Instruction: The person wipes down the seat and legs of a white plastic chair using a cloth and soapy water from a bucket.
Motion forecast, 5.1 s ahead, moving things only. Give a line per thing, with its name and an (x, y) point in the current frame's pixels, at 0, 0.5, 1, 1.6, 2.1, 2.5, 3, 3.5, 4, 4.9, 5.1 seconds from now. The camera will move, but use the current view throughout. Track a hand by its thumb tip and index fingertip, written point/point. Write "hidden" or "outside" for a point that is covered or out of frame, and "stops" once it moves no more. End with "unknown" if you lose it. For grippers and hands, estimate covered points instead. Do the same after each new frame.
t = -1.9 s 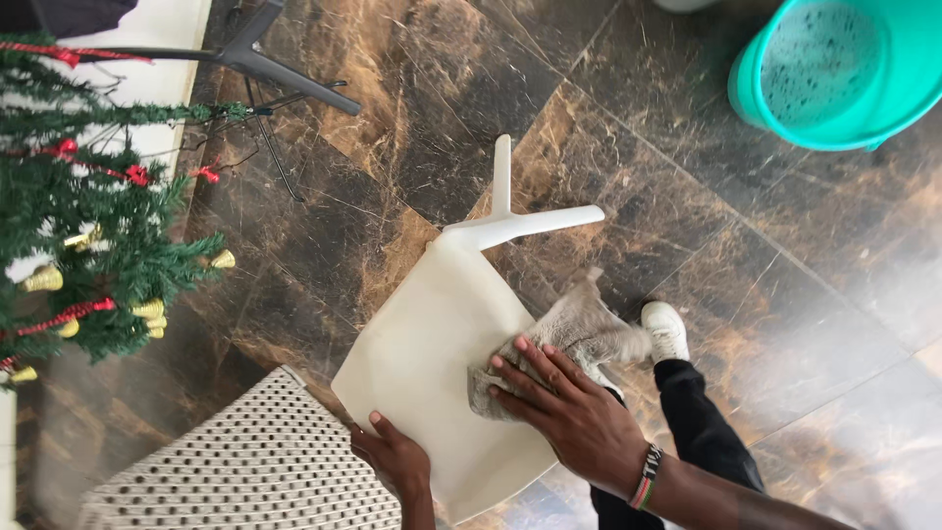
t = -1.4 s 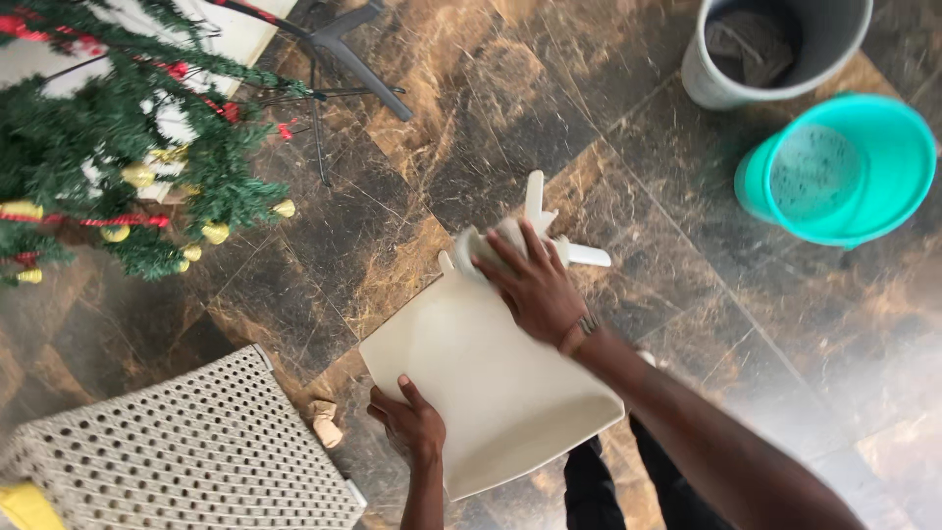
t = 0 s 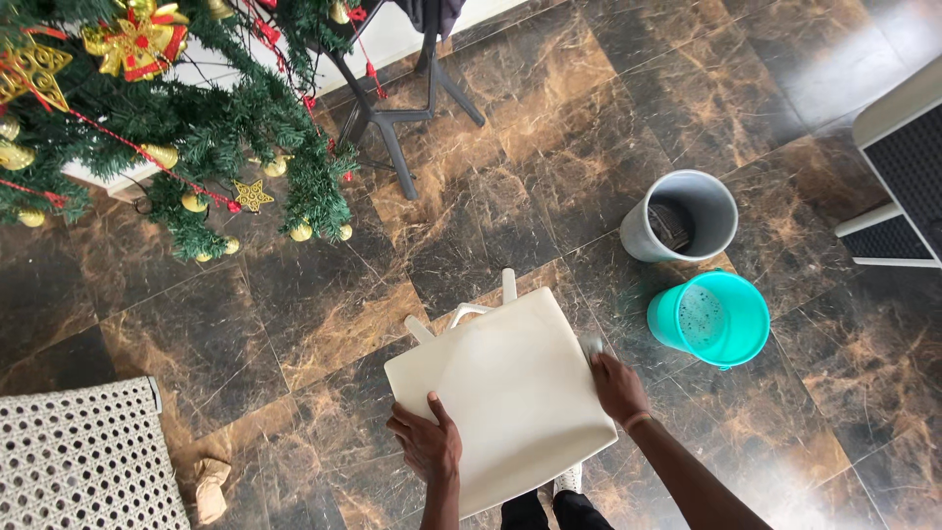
white plastic chair: (500, 397) (495, 383) (481, 358) (525, 253) (574, 154) (594, 111) (595, 102) (604, 101) (591, 97) (577, 37) (579, 15)
plain light grey cloth: (595, 350) (602, 380) hidden hidden hidden hidden hidden hidden outside outside outside
left hand: (431, 396)/(398, 405) (405, 403)/(399, 412) (384, 375)/(410, 391) (469, 168)/(495, 205) outside outside outside outside outside outside outside
right hand: (596, 359)/(601, 376) (596, 371)/(590, 360) (576, 341)/(602, 365) (724, 198)/(735, 240) (770, 79)/(752, 121) (751, 22)/(739, 60) (683, 17)/(669, 42) (675, 4)/(659, 28) outside outside outside

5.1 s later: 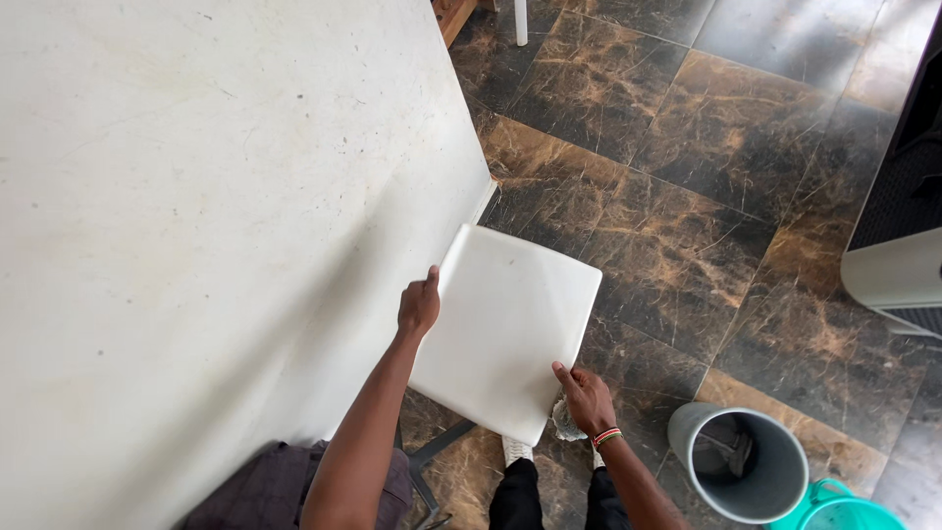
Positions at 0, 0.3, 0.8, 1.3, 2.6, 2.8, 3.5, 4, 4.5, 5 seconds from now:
white plastic chair: (503, 331) (485, 307) (458, 305) (427, 295) (531, 314) stops
plain light grey cloth: (567, 420) (507, 397) (483, 378) (537, 404) outside outside outside stops
dark patterned cloth: (724, 450) (724, 450) (724, 450) (724, 450) (724, 450) (724, 450) (724, 450) (706, 435) (721, 453) (750, 467)
left hand: (433, 267)/(438, 296) (418, 233)/(419, 262) (376, 231)/(383, 246) (367, 271)/(366, 263) outside outside (716, 448)/(707, 439) (727, 447)/(701, 451) (722, 445)/(704, 443) (761, 466)/(756, 453)
right hand: (556, 367)/(559, 386) (508, 353)/(508, 367) (473, 335)/(478, 349) (544, 370)/(544, 376) outside outside (804, 498)/(810, 483) (708, 455)/(708, 442) (743, 471)/(751, 462) (747, 460)/(741, 461)

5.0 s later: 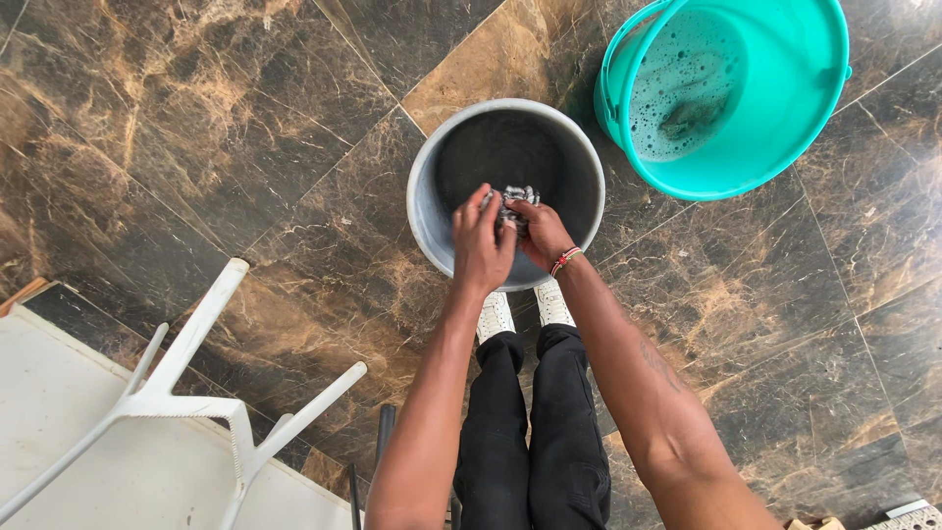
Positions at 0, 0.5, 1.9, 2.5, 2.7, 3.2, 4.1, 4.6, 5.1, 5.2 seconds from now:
dark patterned cloth: (514, 208) (532, 223) (507, 214) (525, 236) (510, 233) (505, 214) (531, 253) (516, 237) (516, 233) (508, 225)
left hand: (504, 215)/(494, 191) (540, 158)/(546, 184) (501, 141)/(513, 182) (551, 156)/(523, 210) (516, 152)/(516, 202) (468, 160)/(487, 192) (532, 230)/(519, 237) (512, 203)/(500, 235) (508, 215)/(509, 223) (503, 220)/(503, 222)
right hand: (506, 200)/(506, 208) (520, 228)/(514, 236) (493, 230)/(497, 236) (493, 260)/(513, 258) (479, 253)/(489, 254) (487, 237)/(491, 242) (531, 233)/(513, 261) (524, 203)/(518, 241) (519, 209)/(531, 243) (514, 210)/(528, 242)

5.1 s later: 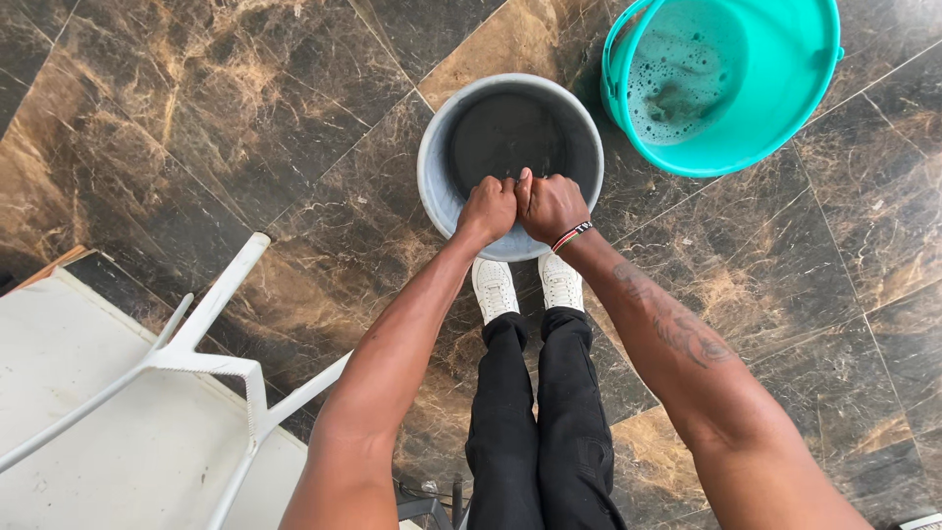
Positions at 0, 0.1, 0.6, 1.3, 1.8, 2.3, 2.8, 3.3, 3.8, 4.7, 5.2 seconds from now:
dark patterned cloth: (517, 199) (509, 191) (497, 174) (486, 321) hidden hidden hidden outside outside outside outside
left hand: (510, 181)/(511, 193) (505, 188)/(506, 192) (482, 149)/(494, 169) (477, 312)/(476, 254) unknown
right hand: (519, 172)/(531, 208) (513, 173)/(528, 207) (497, 153)/(511, 165) (517, 335)/(515, 290) unknown

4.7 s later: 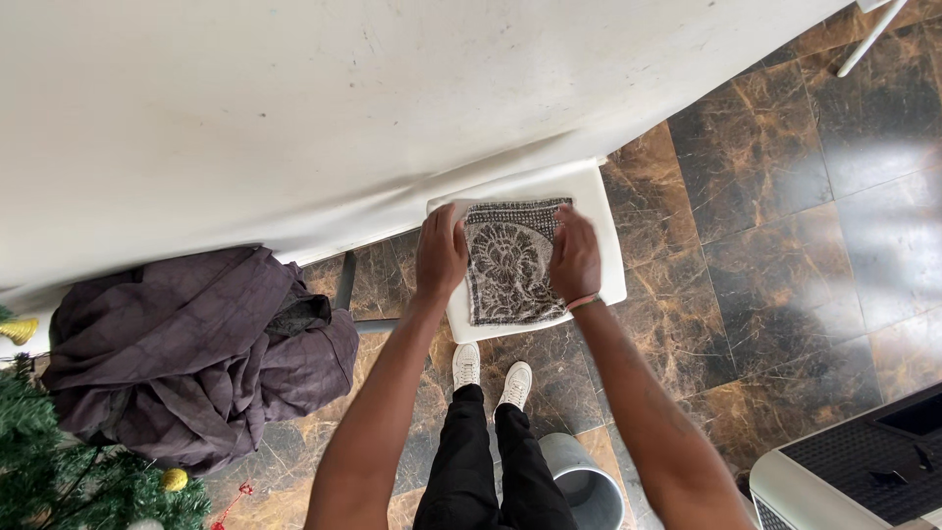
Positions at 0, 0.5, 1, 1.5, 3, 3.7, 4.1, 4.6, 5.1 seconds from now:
dark patterned cloth: (514, 262) (515, 249) (533, 227) (587, 223) (607, 269) (485, 241) (583, 209) (586, 205) (463, 244)
left hand: (457, 228)/(454, 208) (445, 264)/(436, 250) (437, 258)/(462, 259) (432, 260)/(447, 256) (432, 255)/(456, 259) (436, 261)/(454, 259) (432, 260)/(453, 263) (434, 265)/(453, 268) (398, 359)/(408, 360)
right hand: (556, 231)/(553, 216) (489, 252)/(507, 218) (486, 223)/(520, 197) (547, 214)/(574, 192) (607, 266)/(628, 257) (446, 248)/(450, 212) (550, 188)/(577, 164) (574, 182)/(610, 163) (429, 265)/(423, 236)

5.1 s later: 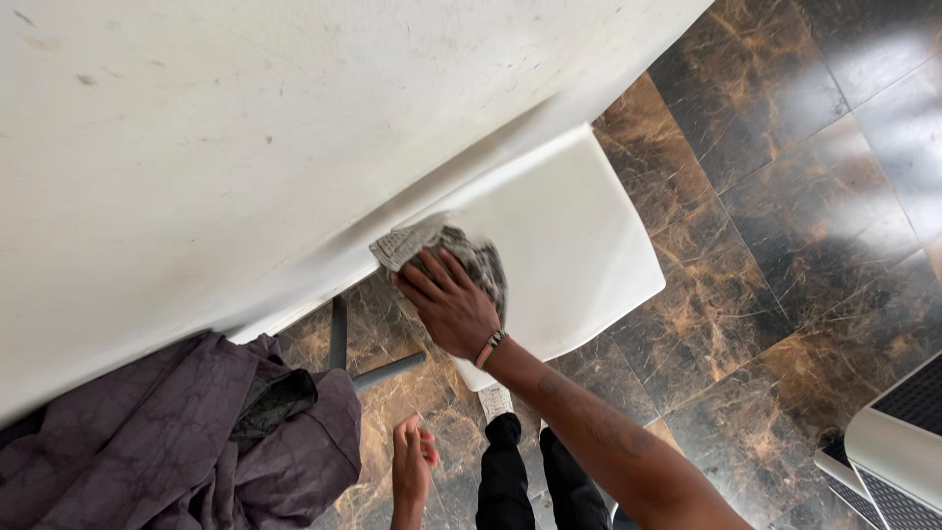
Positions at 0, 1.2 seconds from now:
dark patterned cloth: (446, 272) (535, 386)
left hand: (406, 422)/(420, 417) (419, 464)/(425, 457)
right hand: (410, 309)/(393, 277) (534, 422)/(530, 420)

